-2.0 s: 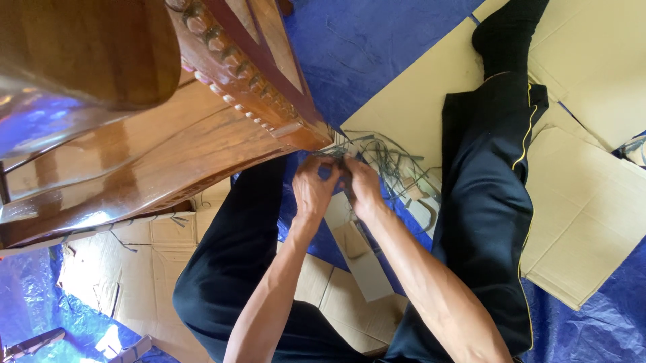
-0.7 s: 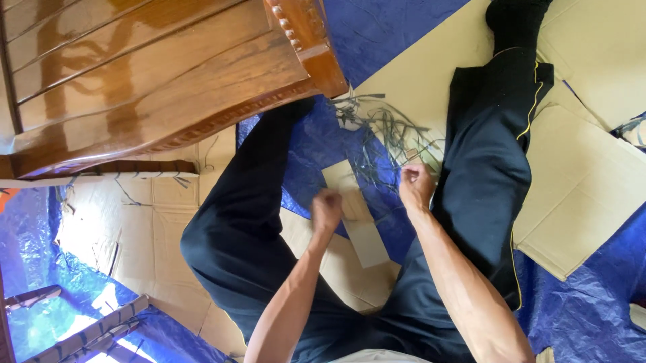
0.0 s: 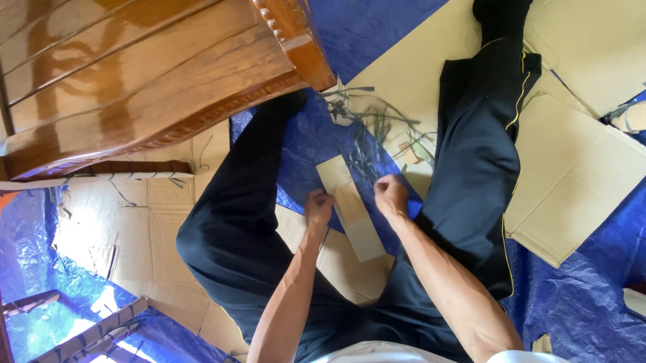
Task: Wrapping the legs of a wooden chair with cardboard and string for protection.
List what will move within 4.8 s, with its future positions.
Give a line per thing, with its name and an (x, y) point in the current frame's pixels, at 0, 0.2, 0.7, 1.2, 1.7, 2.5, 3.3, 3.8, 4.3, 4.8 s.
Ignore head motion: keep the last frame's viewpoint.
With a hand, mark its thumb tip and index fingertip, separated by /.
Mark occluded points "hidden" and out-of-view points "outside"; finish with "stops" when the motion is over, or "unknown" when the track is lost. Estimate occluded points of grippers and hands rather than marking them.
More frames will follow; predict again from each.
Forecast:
dark grey string strip: hidden hidden (397, 177) (376, 194) (328, 183) (368, 218) (336, 130) (340, 133) (335, 144) (336, 149)
left hand: (331, 197)/(323, 190) (326, 194)/(320, 190) (310, 192)/(301, 189) (361, 185)/(370, 194) (321, 188)/(336, 194) (361, 228)/(364, 246) (328, 106)/(333, 97) (316, 143)/(317, 142) (329, 152)/(331, 148) (338, 160)/(339, 156)
right hand: (378, 183)/(381, 182) (398, 174)/(404, 167) (386, 178)/(391, 181) (382, 174)/(372, 176) (412, 168)/(408, 170) (373, 181)/(368, 191) (354, 103)/(348, 101) (364, 136)/(361, 135) (344, 146)/(343, 137) (343, 150)/(335, 138)

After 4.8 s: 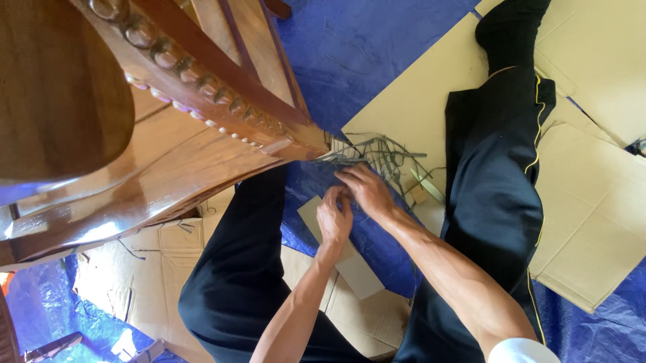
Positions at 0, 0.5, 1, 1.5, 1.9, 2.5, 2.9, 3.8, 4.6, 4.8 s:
dark grey string strip: (341, 184) (342, 168) (342, 167) (348, 159) (350, 162) (344, 159) (344, 158) (343, 166) (341, 161) (342, 160)
left hand: (344, 196)/(345, 191) (332, 176)/(335, 165) (338, 172)/(342, 175) (321, 163)/(326, 160) (313, 156)/(313, 149) (318, 157)/(315, 152) (318, 157)/(316, 148) (339, 160)/(335, 163) stops
right hand: (349, 184)/(339, 173) (347, 187)/(344, 179) (346, 177)/(346, 172) (371, 159)/(364, 162) (379, 151)/(373, 153) (358, 174)/(361, 169) (358, 163)/(354, 161) (350, 175)/(346, 174) (345, 167)/(342, 165) (345, 162)/(342, 164)

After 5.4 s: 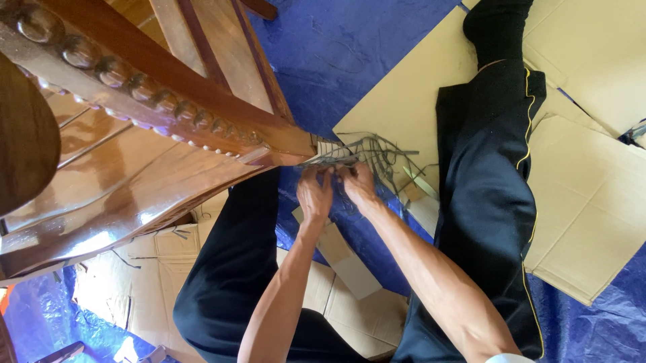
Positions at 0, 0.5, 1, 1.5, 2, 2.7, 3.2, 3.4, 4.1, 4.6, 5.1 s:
dark grey string strip: (334, 164) (328, 149) (328, 149) (328, 149) (328, 149) hidden hidden hidden hidden hidden hidden
dark grey string strip: hidden hidden (414, 173) (391, 195) (369, 205) (341, 155) (334, 159) (337, 162) (334, 173) (336, 179) (333, 167)
left hand: (329, 169)/(326, 169) (317, 174)/(308, 166) (313, 223)/(307, 214) (318, 222)/(312, 214) (330, 189)/(328, 182) (315, 162)/(313, 152) (315, 160)/(314, 154) (321, 167)/(325, 167) (331, 185)/(336, 182) (334, 190)/(337, 191) (322, 171)/(326, 160)
right hand: (338, 164)/(334, 169) (378, 165)/(377, 163) (415, 166)/(418, 165) (380, 201)/(389, 203) (375, 189)/(372, 199) (363, 130)/(360, 130) (358, 145)/(354, 138) (353, 158)/(350, 154) (343, 177)/(339, 171) (339, 177)/(336, 170) (345, 183)/(338, 179)

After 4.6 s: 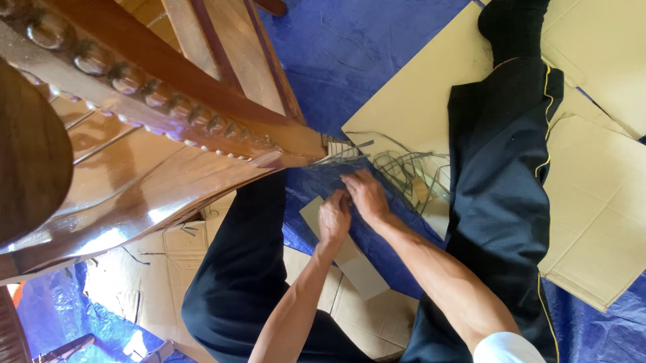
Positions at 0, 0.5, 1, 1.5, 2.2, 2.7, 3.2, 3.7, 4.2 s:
dark grey string strip: (344, 186) (342, 174) (346, 169) (347, 164) (353, 165) (340, 163) stops
left hand: (342, 196)/(345, 197) (330, 178)/(335, 167) (346, 170)/(345, 172) (323, 167)/(324, 165) (308, 158)/(314, 149) (319, 160)/(320, 154) (339, 161)/(336, 157) (342, 165)/(339, 160) (337, 166)/(331, 167)
right hand: (348, 183)/(344, 176) (353, 189)/(346, 185) (354, 177)/(351, 172) (370, 161)/(365, 163) (385, 159)/(382, 160) (355, 164)/(356, 162) (351, 174)/(347, 172) (350, 171)/(347, 171) (346, 167)/(343, 168)

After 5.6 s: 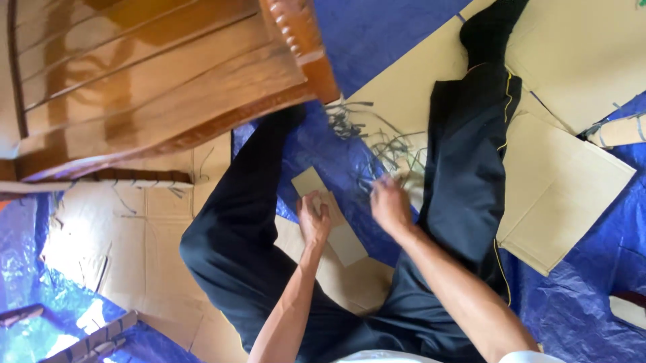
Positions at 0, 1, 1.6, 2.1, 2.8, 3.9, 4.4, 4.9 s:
small folded cardboard piece: (331, 209) (331, 209) (331, 209) (331, 209) (331, 209) (326, 206) (339, 201) (343, 200)
left hand: (323, 201)/(316, 190) (329, 212)/(321, 202) (328, 210)/(318, 204) (329, 209)/(321, 203) (331, 207)/(323, 200) (326, 209)/(308, 208) (334, 203)/(333, 207) (335, 198)/(340, 201)
right hand: (375, 194)/(375, 184) (385, 194)/(388, 182) (383, 202)/(391, 190) (384, 201)/(391, 188) (387, 198)/(392, 187) (387, 195)/(392, 186) (363, 212)/(363, 194) (359, 218)/(363, 214)

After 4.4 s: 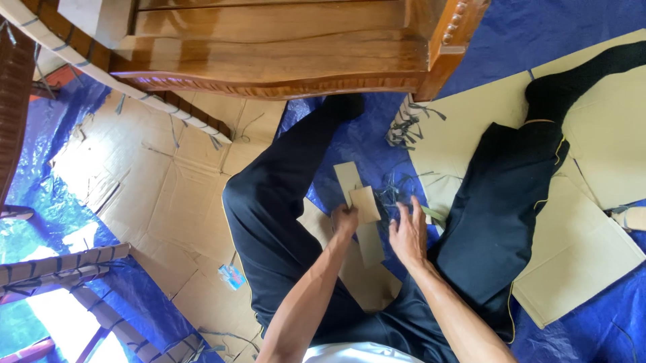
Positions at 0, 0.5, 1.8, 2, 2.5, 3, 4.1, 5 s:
carved wooden armchair: (273, 30) (273, 30) (273, 30) (273, 30) (273, 30) (273, 30) (273, 30) outside
small folded cardboard piece: (364, 205) (374, 204) (362, 232) (362, 225) (339, 269) (339, 269) (339, 269) hidden
left hand: (354, 206)/(351, 210) (361, 201)/(363, 206) (354, 229)/(345, 217) (366, 239)/(361, 227) (379, 269)/(375, 249) outside (200, 19)/(199, 14) outside
right hand: (393, 221)/(400, 204) (383, 225)/(386, 224) (444, 233)/(455, 222) (496, 260)/(522, 245) (511, 252)/(514, 257) (627, 183)/(627, 188) outside outside

